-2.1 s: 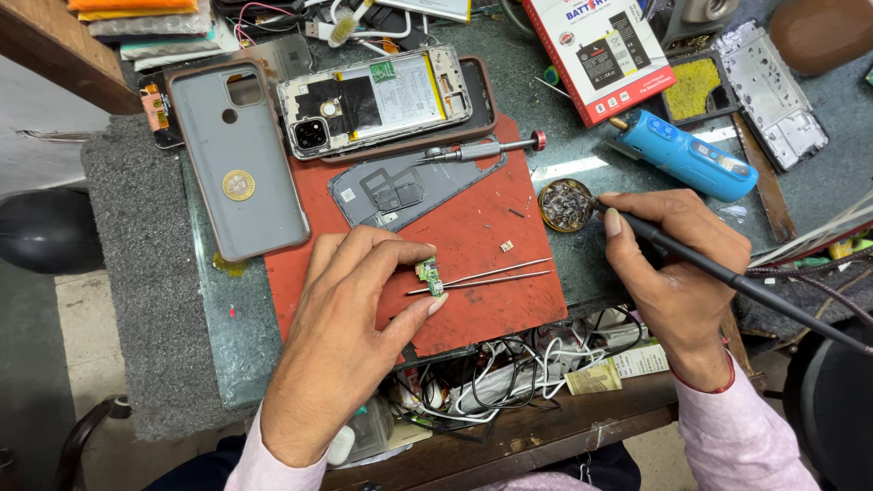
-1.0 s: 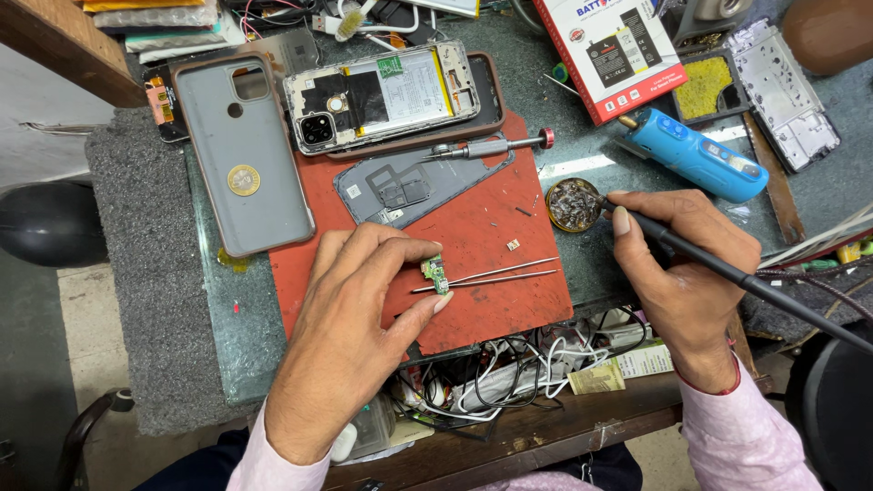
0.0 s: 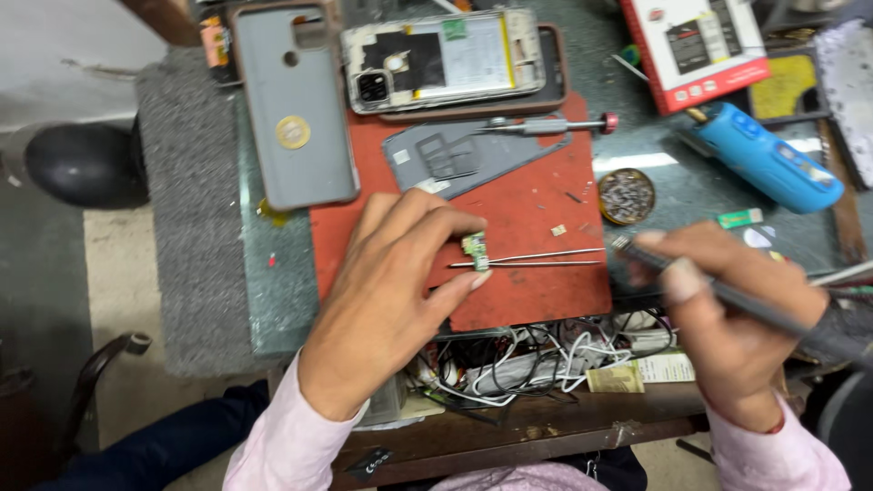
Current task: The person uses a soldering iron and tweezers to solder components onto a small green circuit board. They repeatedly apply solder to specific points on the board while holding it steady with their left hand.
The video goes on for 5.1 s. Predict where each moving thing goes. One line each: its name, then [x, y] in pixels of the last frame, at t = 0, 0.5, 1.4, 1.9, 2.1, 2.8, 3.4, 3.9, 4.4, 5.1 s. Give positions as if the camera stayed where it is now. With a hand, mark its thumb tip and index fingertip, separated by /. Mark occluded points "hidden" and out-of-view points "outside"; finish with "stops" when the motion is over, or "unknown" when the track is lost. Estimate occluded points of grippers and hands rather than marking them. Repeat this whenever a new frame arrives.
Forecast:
black soldering iron: [743, 303] [622, 346] [618, 342] [650, 350] [653, 352] [676, 354] [664, 351] [662, 350] [657, 351] [656, 346]
small green circuit board: [476, 251] [468, 253] [470, 264] [488, 264] [490, 265] [519, 255] stops
left hand: [476, 283]/[472, 228] [473, 284]/[469, 231] [473, 296]/[469, 241] [498, 296]/[487, 242] [503, 303]/[490, 242] [528, 285]/[521, 229] [526, 283]/[531, 234] stops
right hand: [665, 264]/[655, 241] [546, 300]/[548, 276] [550, 300]/[552, 278] [585, 295]/[590, 282] [589, 300]/[593, 284] [608, 303]/[610, 284] [593, 301]/[598, 284] [588, 300]/[592, 282] [583, 301]/[586, 282] [581, 300]/[586, 283]

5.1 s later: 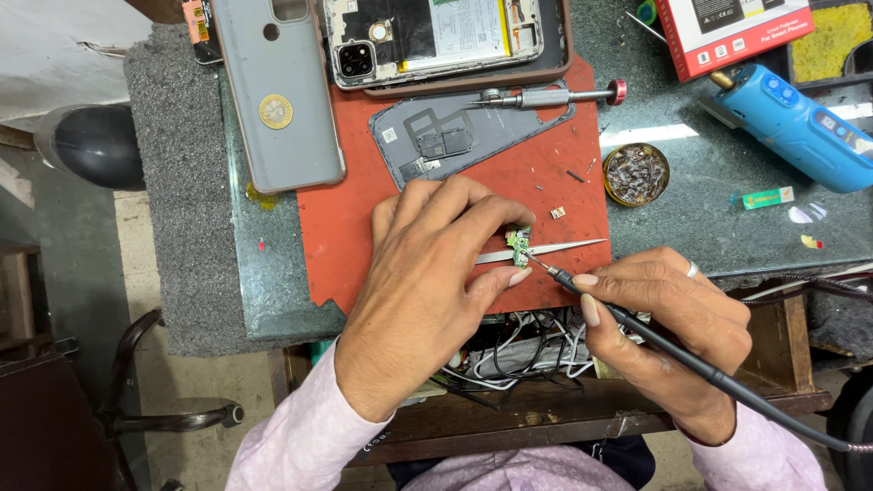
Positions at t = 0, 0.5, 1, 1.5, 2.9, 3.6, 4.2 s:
left hand: [519, 277]/[523, 222] [511, 269]/[526, 233] [514, 274]/[531, 237] [512, 276]/[529, 235] [512, 273]/[523, 228] [506, 258]/[523, 225] [509, 261]/[523, 227]
right hand: [585, 292]/[590, 273] [584, 291]/[592, 273] [583, 292]/[590, 274] [591, 288]/[598, 273] [601, 298]/[608, 285] [591, 295]/[600, 285] [585, 298]/[594, 284]

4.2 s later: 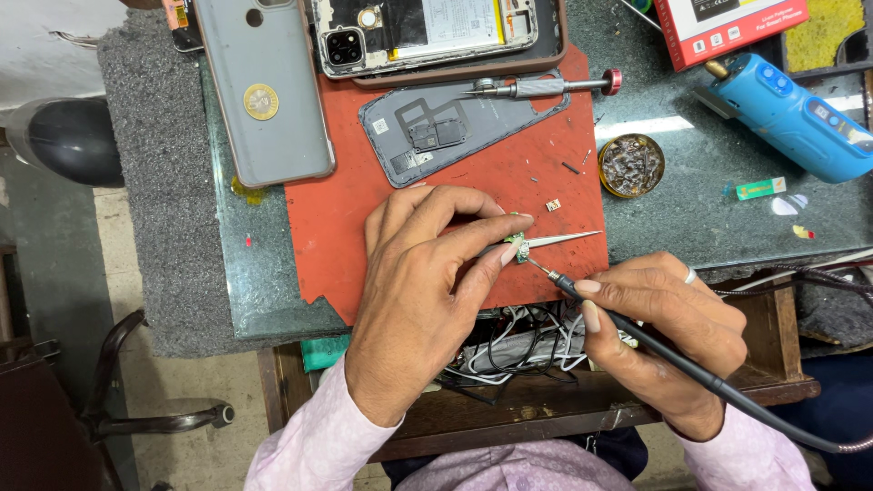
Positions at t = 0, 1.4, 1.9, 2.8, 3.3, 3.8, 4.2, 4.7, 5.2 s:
black soldering iron: [663, 352] [657, 359] [691, 362] [663, 355] [655, 352] [648, 347] [661, 336] [668, 330] [674, 342]
left hand: [508, 259]/[522, 222] [514, 258]/[524, 221] [516, 257]/[521, 230] [519, 268]/[502, 235] [522, 277]/[501, 243] [518, 276]/[502, 244] [516, 275]/[503, 241] [516, 274]/[502, 245] [519, 276]/[505, 251]
right hand: [586, 295]/[595, 280] [579, 300]/[592, 283] [612, 298]/[622, 284] [595, 305]/[611, 283] [587, 302]/[600, 278] [580, 297]/[592, 275] [584, 294]/[595, 269] [584, 293]/[594, 266] [593, 295]/[607, 274]

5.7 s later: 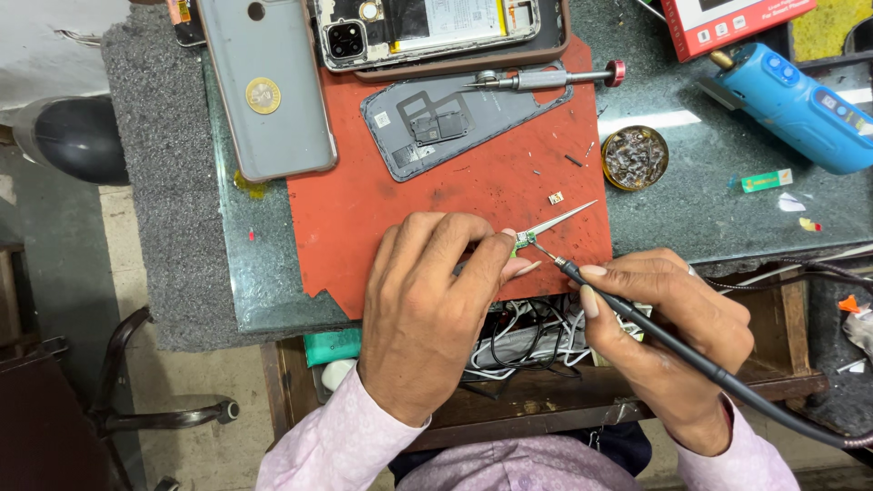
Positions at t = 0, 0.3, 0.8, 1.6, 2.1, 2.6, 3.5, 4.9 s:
black soldering iron: [663, 337] [657, 333] [655, 324] [637, 337] [616, 342] [601, 344] [664, 337] [676, 320]
left hand: [520, 268]/[506, 241] [515, 267]/[503, 238] [516, 266]/[505, 238] [521, 266]/[501, 242] [524, 265]/[502, 238] [523, 264]/[503, 232] [499, 292]/[510, 263] [515, 292]/[523, 255]
right hand: [586, 289]/[600, 267] [583, 288]/[598, 265] [583, 283]/[592, 258] [584, 290]/[600, 272] [562, 292]/[583, 271] [550, 293]/[574, 275] [624, 292]/[646, 270] [598, 291]/[608, 268]

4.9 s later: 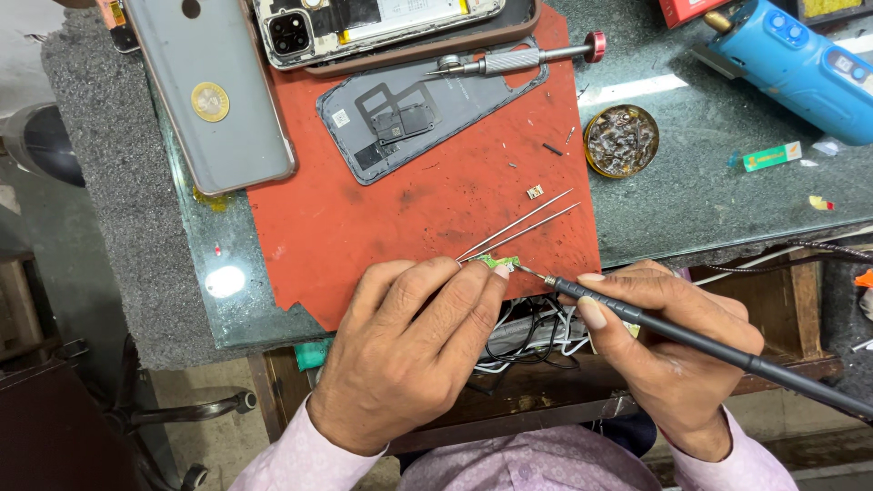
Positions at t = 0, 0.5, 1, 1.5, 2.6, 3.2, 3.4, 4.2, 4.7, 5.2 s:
black soldering iron: [674, 331] [670, 329] [686, 338] [708, 332] [668, 355] [663, 354] [662, 354] [665, 351] [666, 351] [687, 354]
small green circuit board: [501, 263] [496, 263] [490, 272] [489, 278] [501, 281] stops
left hand: [491, 307]/[498, 267] [490, 307]/[496, 267] [450, 292]/[435, 252] [481, 293]/[468, 251] [489, 308]/[490, 267] [493, 306]/[492, 274] [493, 309]/[494, 275] [504, 311]/[500, 280] stops
right hand: [588, 297]/[599, 273] [587, 294]/[601, 272] [612, 293]/[621, 270] [628, 288]/[641, 267] [584, 314]/[592, 288] [579, 309]/[587, 286] [577, 308]/[586, 285] [575, 308]/[586, 286] [577, 306]/[591, 283] [598, 305]/[612, 282]

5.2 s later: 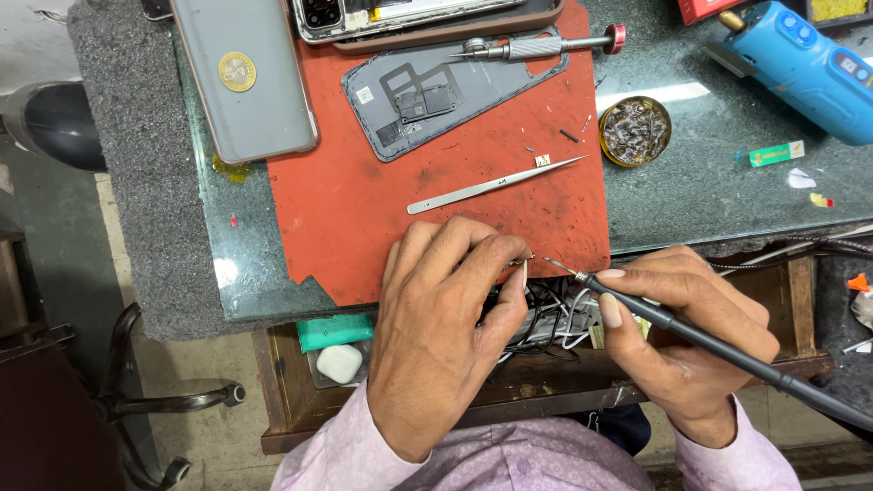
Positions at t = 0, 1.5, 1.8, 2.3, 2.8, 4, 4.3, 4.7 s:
black soldering iron: [693, 334] [628, 313] [624, 365] [597, 401] [589, 388] [581, 317] stops
small green circuit board: [520, 261] hidden [442, 320] [444, 313] [434, 311] stops
red work mat: [435, 153] [431, 115] [437, 111] stops
left hand: [524, 284]/[521, 255] [402, 313]/[405, 297] [433, 355]/[434, 337] [432, 356]/[444, 333] [432, 352]/[434, 340] [427, 354]/[426, 347] stops
right hand: [607, 288]/[622, 265] [557, 260]/[572, 238] [578, 317]/[578, 284] [530, 363]/[533, 328] [518, 346]/[518, 324] [508, 326]/[494, 296] stops

